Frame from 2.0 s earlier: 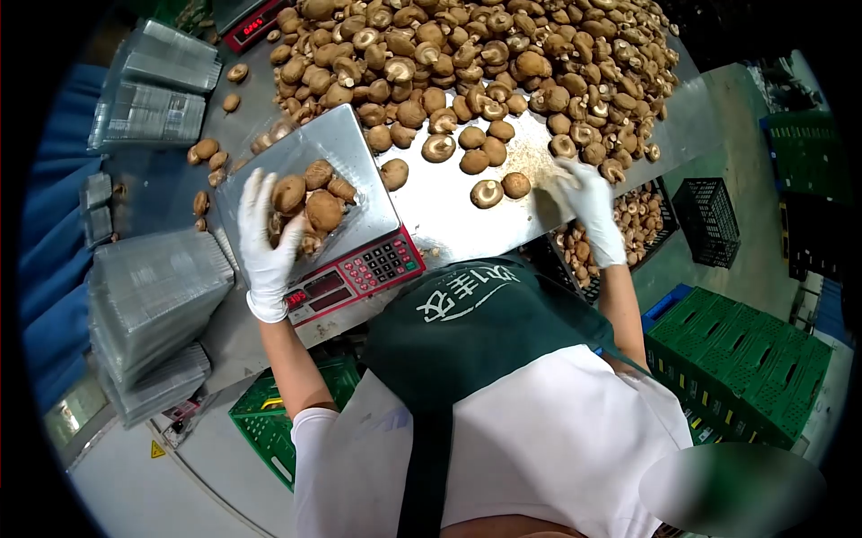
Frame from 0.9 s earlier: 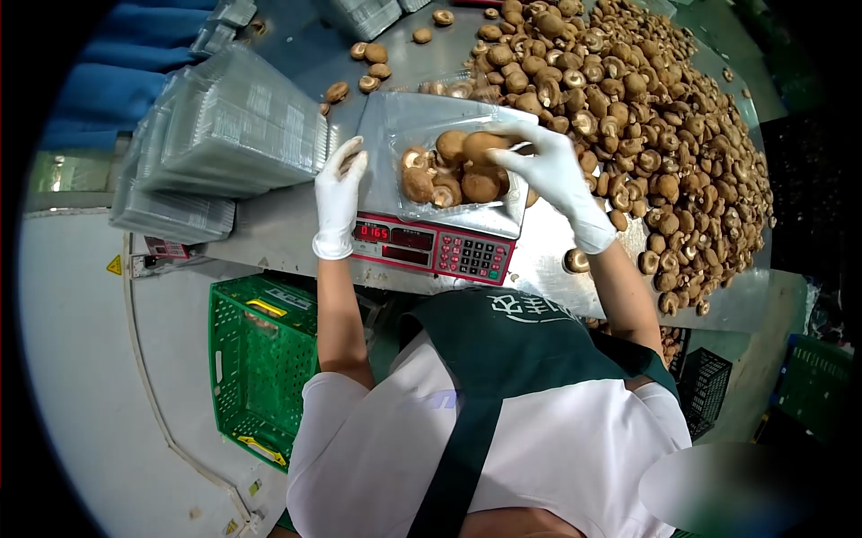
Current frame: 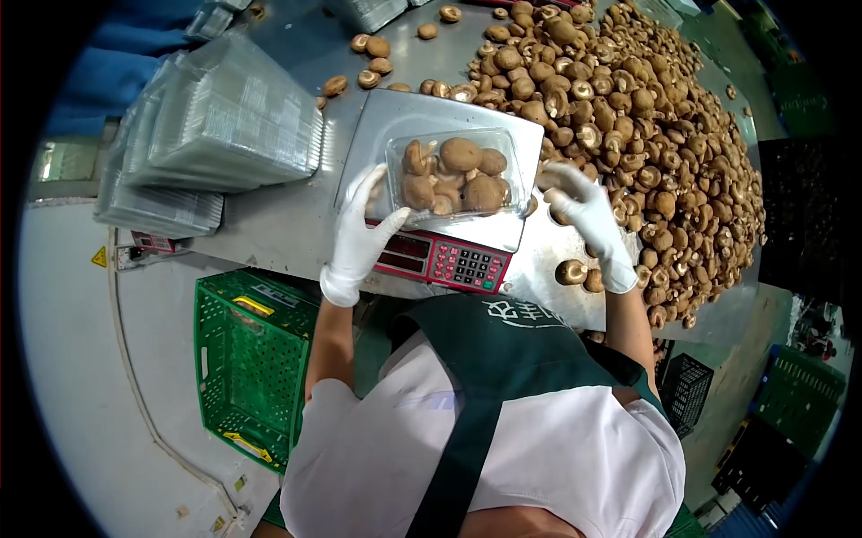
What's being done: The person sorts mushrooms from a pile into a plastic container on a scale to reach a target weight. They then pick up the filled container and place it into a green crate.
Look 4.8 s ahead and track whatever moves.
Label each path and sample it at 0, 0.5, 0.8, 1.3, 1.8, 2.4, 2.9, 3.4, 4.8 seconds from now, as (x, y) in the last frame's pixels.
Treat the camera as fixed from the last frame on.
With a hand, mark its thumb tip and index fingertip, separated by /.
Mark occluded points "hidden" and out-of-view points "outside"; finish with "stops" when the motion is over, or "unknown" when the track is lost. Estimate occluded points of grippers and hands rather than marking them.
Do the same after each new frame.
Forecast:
clear plastic container filled with mushrooms: (453, 175) (456, 184) (455, 259) (411, 317) (331, 366) (315, 376) (323, 373) (331, 379) (347, 348)
left hand: (402, 207)/(389, 175) (403, 232)/(402, 224) (415, 255)/(400, 228) (370, 295)/(339, 285) (306, 337)/(278, 343) (305, 350)/(282, 339) (312, 332)/(288, 329) (313, 331)/(290, 332) (315, 317)/(320, 286)
right hand: (543, 190)/(543, 167) (516, 219)/(519, 215) (528, 238)/(527, 231) (476, 257)/(470, 257) (384, 306)/(364, 310) (380, 318)/(358, 318) (379, 304)/(378, 310) (396, 303)/(395, 310) (410, 304)/(414, 298)

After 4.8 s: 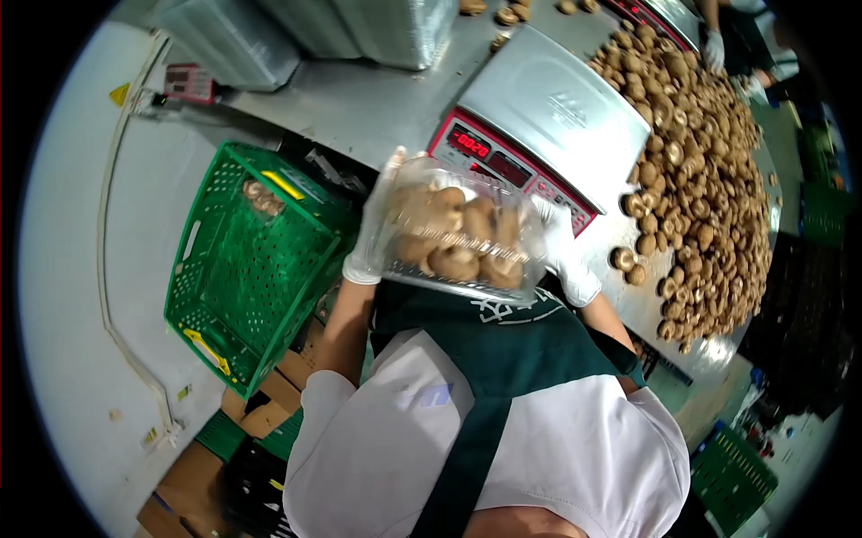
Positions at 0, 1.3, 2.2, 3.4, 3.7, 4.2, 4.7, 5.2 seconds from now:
clear plastic container filled with mushrooms: (461, 234) (261, 207) hidden hidden (333, 249) stops
clear plastic clamshell container: hidden hidden outside (591, 119) stops
handful of brown mushrooms: hidden hidden hidden hidden (644, 241) (655, 236) (643, 231) (638, 259)
left hand: (409, 195)/(423, 166) (245, 207)/(240, 205) outside (561, 135)/(571, 127) (633, 259)/(655, 237) (647, 238)/(671, 202) (646, 220)/(656, 185) (623, 270)/(644, 248)
right hand: (507, 222)/(513, 218) (438, 231)/(440, 226) (518, 249)/(518, 245) (627, 293)/(654, 283) (620, 285)/(655, 277) (651, 258)/(659, 240) (681, 218)/(700, 204) (649, 272)/(655, 256)

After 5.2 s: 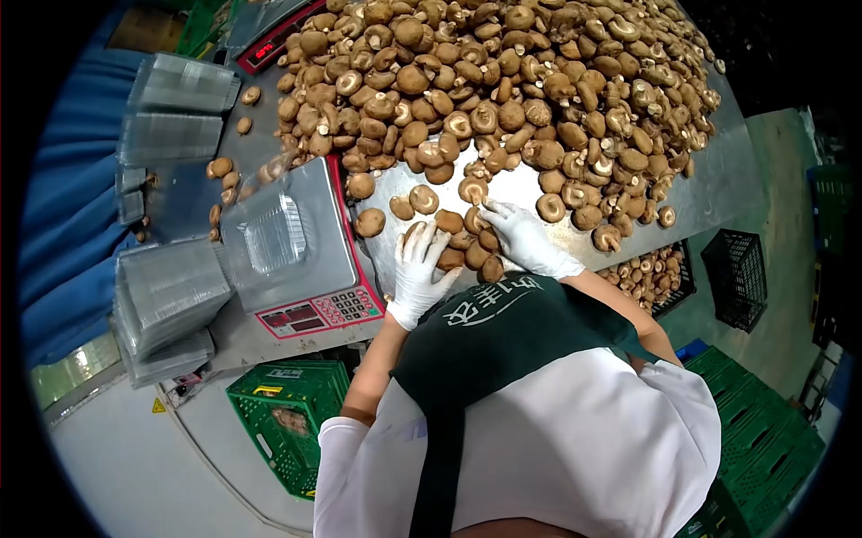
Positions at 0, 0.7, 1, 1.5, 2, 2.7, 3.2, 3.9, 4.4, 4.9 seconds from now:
handful of brown mushrooms: (461, 242) (462, 237) (454, 241) (463, 234) (461, 243) (461, 243) (468, 240) (430, 203) (444, 223) (436, 221)
small brown mushroom: hidden hidden hidden hidden (434, 197) (661, 264) hidden hidden hidden hidden
left hand: (457, 267)/(448, 231) (439, 225)/(436, 211) (434, 258)/(427, 249) (436, 210)/(419, 180) (396, 219)/(394, 207) (434, 238)/(402, 207) (438, 214)/(418, 179) (434, 240)/(390, 178) (442, 259)/(412, 198) (449, 249)/(417, 197)
right hand: (497, 229)/(481, 211) (489, 167)/(485, 146) (488, 245)/(480, 209) (475, 187)/(483, 170) (441, 191)/(450, 188) (646, 273)/(655, 250) (512, 277)/(517, 212) (463, 227)/(467, 156) (472, 246)/(459, 182) (460, 236)/(449, 178)

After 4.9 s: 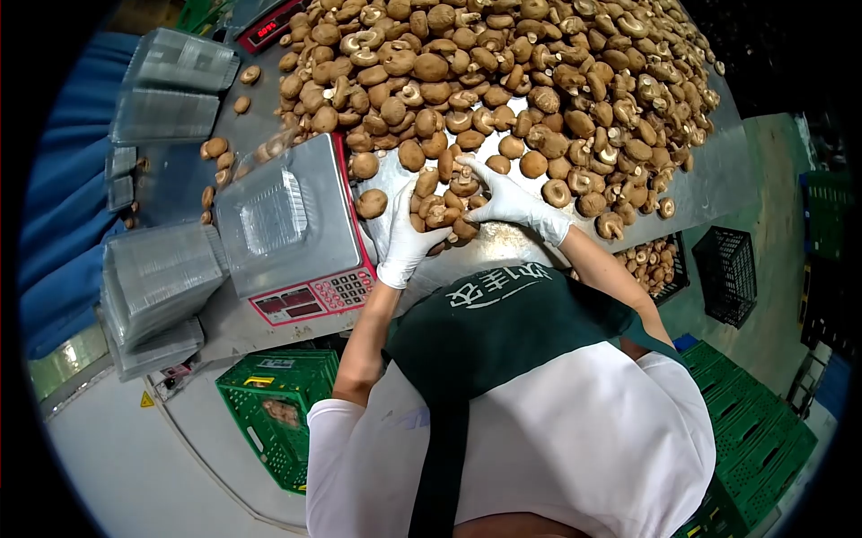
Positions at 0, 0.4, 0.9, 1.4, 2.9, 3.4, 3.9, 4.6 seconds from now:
handful of brown mushrooms: (444, 202) (434, 192) (250, 202) (247, 230) (272, 223) stops
round brown mushroom: hidden hidden hidden hidden (428, 197) (434, 186) (397, 201) (176, 222)
round brown mushroom: hidden hidden hidden hidden (460, 156) (464, 156) (443, 193) (407, 196)
left hand: (457, 230)/(425, 177) (441, 224)/(411, 169) (264, 230)/(221, 186) (255, 245)/(235, 220) (439, 251)/(428, 201) (447, 202)/(437, 173) (410, 210)/(389, 188) (184, 231)/(160, 216)
right hand: (468, 218)/(457, 159) (459, 214)/(445, 152) (277, 213)/(246, 138) (260, 246)/(234, 200) (471, 170)/(464, 148) (472, 174)/(469, 146) (450, 206)/(448, 175) (408, 216)/(412, 176)

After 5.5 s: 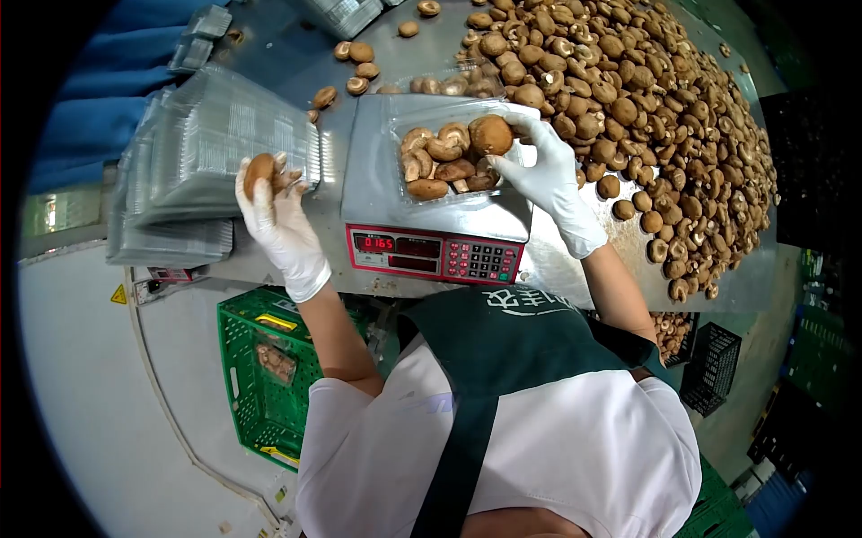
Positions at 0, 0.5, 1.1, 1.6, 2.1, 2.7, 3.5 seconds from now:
clear plastic clamshell container: (451, 157) (451, 157) (451, 157) (453, 160) (459, 156) (469, 164) (503, 225)
handful of brown mushrooms: (448, 161) (448, 161) (448, 161) (448, 161) (448, 161) (469, 165) (503, 223)
round brown mushroom: (490, 134) (591, 229) (586, 201) hidden hidden hidden hidden
left hand: (262, 181)/(253, 157) (582, 245)/(583, 189) (370, 82)/(349, 69) (380, 46)/(381, 48) (399, 177)/(388, 154) (406, 196)/(406, 186) (444, 206)/(435, 176)
right hand: (493, 159)/(506, 121) (589, 208)/(570, 181) (577, 203)/(591, 184) (586, 175)/(596, 154) (536, 183)/(540, 159) (525, 205)/(529, 202) (567, 202)/(570, 192)

